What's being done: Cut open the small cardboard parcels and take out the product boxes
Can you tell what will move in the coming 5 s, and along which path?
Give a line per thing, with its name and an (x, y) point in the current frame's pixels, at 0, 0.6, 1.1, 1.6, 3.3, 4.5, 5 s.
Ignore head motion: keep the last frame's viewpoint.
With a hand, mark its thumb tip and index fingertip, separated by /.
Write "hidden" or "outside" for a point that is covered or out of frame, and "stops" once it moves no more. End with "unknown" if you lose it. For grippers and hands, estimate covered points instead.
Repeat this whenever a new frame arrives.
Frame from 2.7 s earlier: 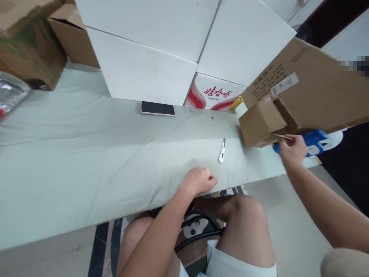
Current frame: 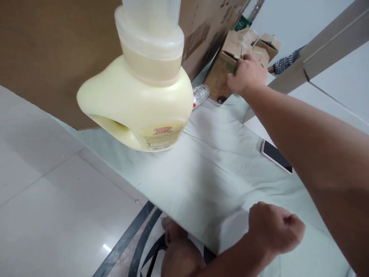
cardboard parcel with green print: (225, 71) (225, 71) (231, 74) (236, 99) (309, 248) outside outside
white utility knife: (351, 274) (351, 274) (351, 274) (351, 274) (351, 274) hidden outside
left hand: (294, 230)/(278, 228) (288, 216)/(276, 226) (285, 214)/(275, 222) (283, 198)/(277, 214) outside outside outside
right hand: (227, 75)/(233, 70) (246, 103)/(244, 88) (251, 68)/(248, 70) (275, 106)/(271, 110) outside unknown

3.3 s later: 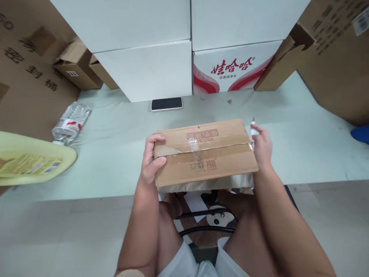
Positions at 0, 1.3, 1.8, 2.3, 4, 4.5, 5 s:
cardboard parcel with green print: (205, 152) (198, 155) (198, 155) (202, 156) (203, 154) (206, 155) (208, 154)
white utility knife: (254, 129) hidden (242, 173) hidden (249, 177) (306, 154) hidden
left hand: (167, 160)/(161, 141) (169, 158)/(168, 147) (169, 162)/(169, 147) (168, 162)/(167, 146) (169, 159)/(167, 145) (160, 161)/(155, 142) (160, 145)/(157, 148)

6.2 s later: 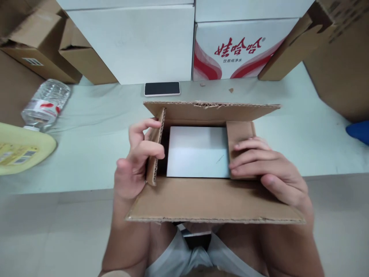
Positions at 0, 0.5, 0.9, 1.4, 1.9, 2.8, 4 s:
cardboard parcel with green print: (209, 160) (214, 158) (216, 155) (212, 156) (208, 156) (209, 154) (118, 129)
light blue and white product box: (198, 152) (198, 152) (198, 152) (190, 165) (180, 169) (168, 169) hidden
right hand: (256, 178)/(230, 178) (299, 177)/(285, 188) (263, 163)/(254, 153) (236, 144)/(234, 150) (219, 149)/(246, 172) (227, 181)/(245, 149) unknown

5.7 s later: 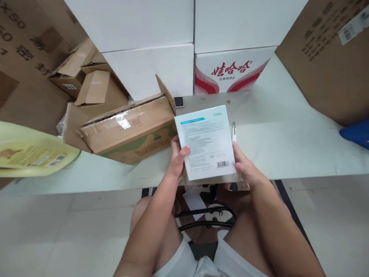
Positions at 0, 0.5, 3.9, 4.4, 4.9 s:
cardboard parcel with green print: (130, 129) (130, 129) (130, 129) (196, 126) (294, 121)
light blue and white product box: (206, 143) (224, 130) (225, 86) stops
right hand: (235, 162)/(221, 140) (218, 166)/(241, 142) (179, 87)/(188, 84) unknown

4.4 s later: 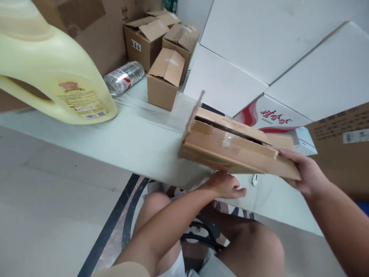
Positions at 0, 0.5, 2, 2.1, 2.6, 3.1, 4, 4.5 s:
cardboard parcel with green print: (276, 158) (344, 187) (302, 136) stops
plain taped cardboard parcel: (165, 78) (165, 78) (165, 78) (165, 78) (165, 78) (175, 85) (240, 151) (229, 152)
white utility knife: (255, 179) (255, 179) (255, 179) (255, 179) (255, 179) (255, 179) (258, 171) (259, 166)
left hand: (247, 192)/(230, 193) (246, 194)/(231, 195) (243, 172)/(230, 173) (242, 171)/(228, 172) (230, 161)/(216, 163) (228, 156)/(218, 163) (223, 141)/(220, 125) (233, 150)/(226, 132)

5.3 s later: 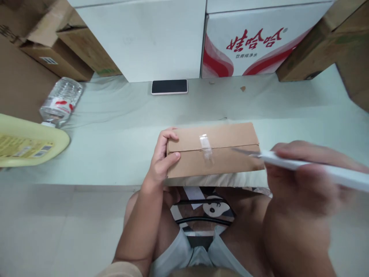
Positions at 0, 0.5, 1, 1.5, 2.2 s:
white utility knife: (303, 165) (261, 176) (262, 175) (264, 171) hidden
left hand: (181, 156)/(175, 141) (179, 157)/(176, 143) (179, 157)/(176, 143) (179, 157)/(177, 144) (165, 157)/(164, 135)
right hand: (288, 158)/(264, 152) (222, 163)/(216, 161) (222, 160)/(214, 160) (228, 155)/(219, 160) unknown

